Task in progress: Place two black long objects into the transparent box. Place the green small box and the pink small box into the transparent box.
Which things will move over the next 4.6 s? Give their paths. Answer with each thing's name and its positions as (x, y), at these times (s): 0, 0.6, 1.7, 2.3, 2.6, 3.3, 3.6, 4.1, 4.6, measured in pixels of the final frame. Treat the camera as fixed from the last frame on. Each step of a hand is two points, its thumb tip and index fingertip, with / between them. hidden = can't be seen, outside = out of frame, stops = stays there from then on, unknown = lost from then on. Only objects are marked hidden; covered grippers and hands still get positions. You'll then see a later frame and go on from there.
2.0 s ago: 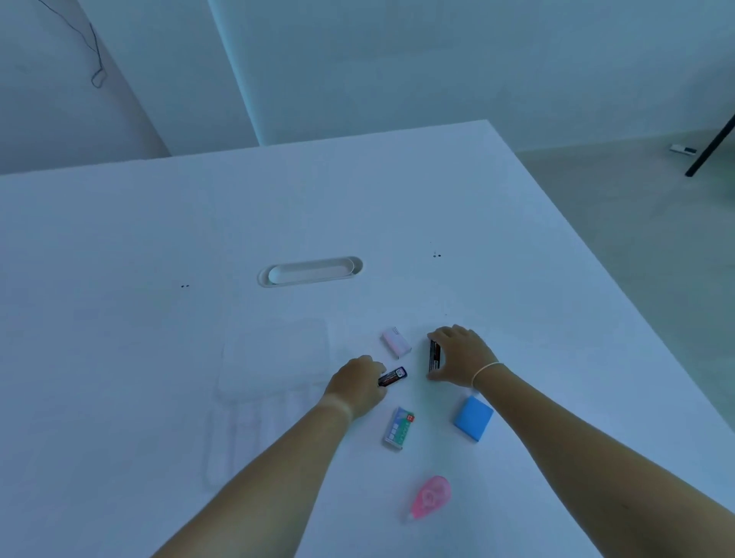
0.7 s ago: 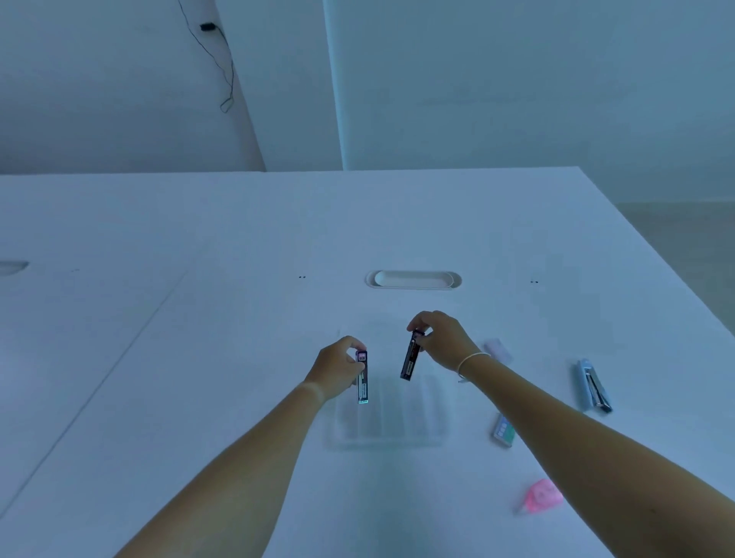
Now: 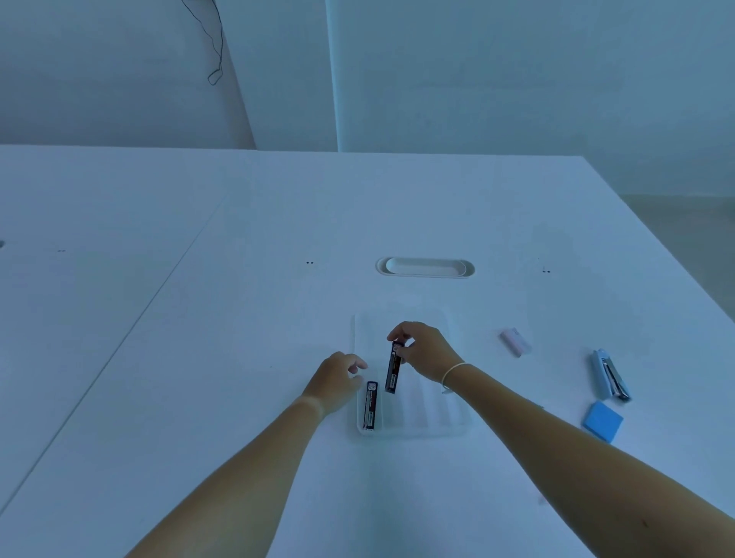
black pencil lead case: (394, 367) (376, 406) stops
small green box: (527, 417) (527, 417) (527, 417) (530, 419) (518, 402) (417, 376) (394, 395) (393, 412) (395, 415)
small pale pink box: (514, 342) (514, 342) (514, 342) (514, 342) (515, 344) (479, 341) (451, 348) (425, 353) (393, 373)
left hand: (358, 373)/(365, 366) (347, 354)/(355, 349) (506, 390)/(511, 378) (532, 425)/(542, 397) (520, 407)/(527, 379) (423, 385)/(422, 349) (401, 405)/(400, 369) (405, 424)/(403, 394) (385, 445)/(371, 366)
right hand: (401, 347)/(392, 343) (383, 372)/(374, 360) (565, 381)/(555, 368) (542, 350)/(523, 327) (532, 355)/(505, 328) (486, 356)/(474, 324) (455, 363)/(444, 330) (426, 367)/(419, 335) (393, 386)/(384, 354)

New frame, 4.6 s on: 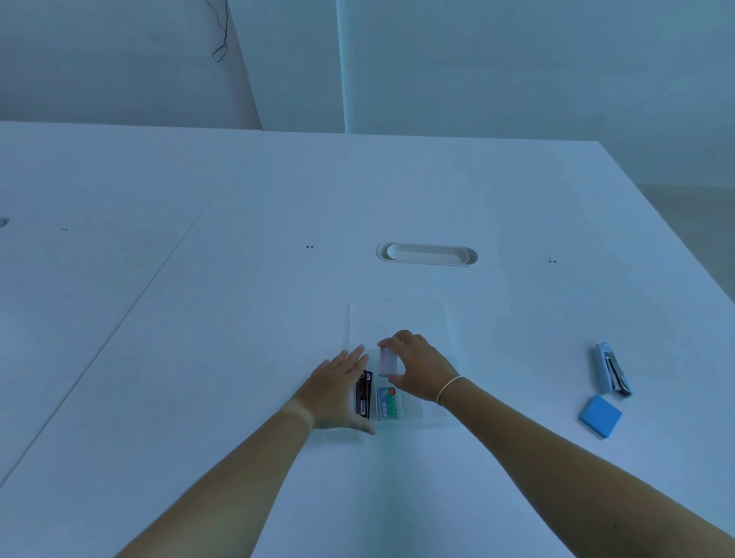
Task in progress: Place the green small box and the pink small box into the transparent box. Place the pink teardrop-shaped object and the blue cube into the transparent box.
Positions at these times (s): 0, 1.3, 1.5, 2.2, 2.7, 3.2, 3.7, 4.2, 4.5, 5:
pink teardrop-shaped correction tape: (551, 477) (551, 477) (551, 477) (551, 477) (559, 473) (490, 378) (402, 372) (405, 383) stops
blue square block: (599, 416) (599, 416) (599, 416) (599, 416) (601, 421) (544, 384) (435, 371) (433, 381) stops
left hand: (377, 432)/(366, 353) (435, 416)/(430, 342) (472, 426)/(468, 353) (555, 467)/(557, 404) (567, 490)/(574, 460) (502, 399)/(504, 375) (397, 361)/(409, 373) (412, 369)/(409, 354) (408, 374)/(404, 357) (412, 370)/(408, 348)
right hand: (388, 374)/(380, 341) (464, 369)/(465, 339) (509, 382)/(512, 352) (600, 433)/(606, 405) (593, 436)/(604, 423) (535, 399)/(545, 369) (434, 385)/(429, 356) (436, 393)/(425, 362) (432, 392)/(422, 365) (455, 373)/(457, 345)

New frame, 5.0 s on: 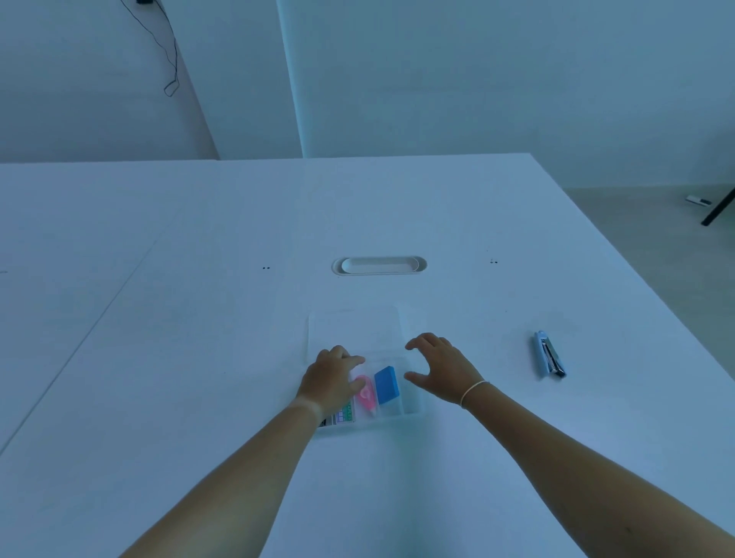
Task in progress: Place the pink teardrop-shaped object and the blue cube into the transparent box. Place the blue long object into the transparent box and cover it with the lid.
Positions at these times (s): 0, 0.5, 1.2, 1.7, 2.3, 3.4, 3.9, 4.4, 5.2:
light blue stapler: (548, 356) (548, 356) (536, 348) (462, 337) (403, 373) (403, 378) stops
transparent compartment box with hinged lid: (362, 368) (362, 368) (362, 368) (362, 368) (362, 368) (362, 368) (362, 368) (363, 364) (366, 387)
left hand: (365, 375)/(362, 355) (380, 374)/(377, 353) (326, 377)/(318, 354) (323, 376)/(317, 352) (316, 379)/(318, 354) (308, 377)/(316, 354) (306, 349)/(301, 340) (294, 330)/(318, 335) (321, 406)/(309, 365)
right hand: (405, 373)/(406, 346) (483, 361)/(488, 343) (537, 358)/(538, 341) (463, 347)/(460, 328) (406, 379)/(400, 359) (407, 389)/(401, 376) (404, 336)/(410, 328) (421, 317)/(406, 329) (405, 404)/(418, 359)

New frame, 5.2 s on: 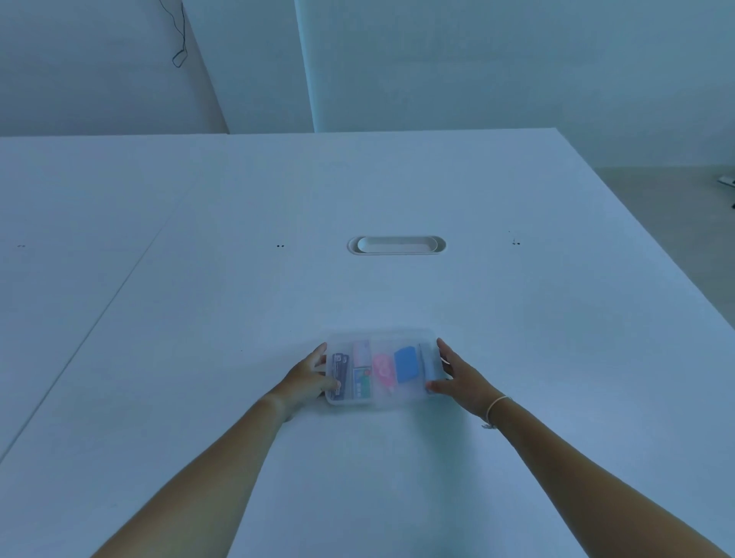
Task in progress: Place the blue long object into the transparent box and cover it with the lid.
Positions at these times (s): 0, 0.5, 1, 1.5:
left hand: (339, 386)/(326, 345) (338, 386)/(324, 345) (334, 380)/(324, 342) (334, 369)/(324, 335)
right hand: (424, 386)/(437, 342) (425, 385)/(437, 342) (425, 382)/(438, 341) (427, 370)/(437, 335)

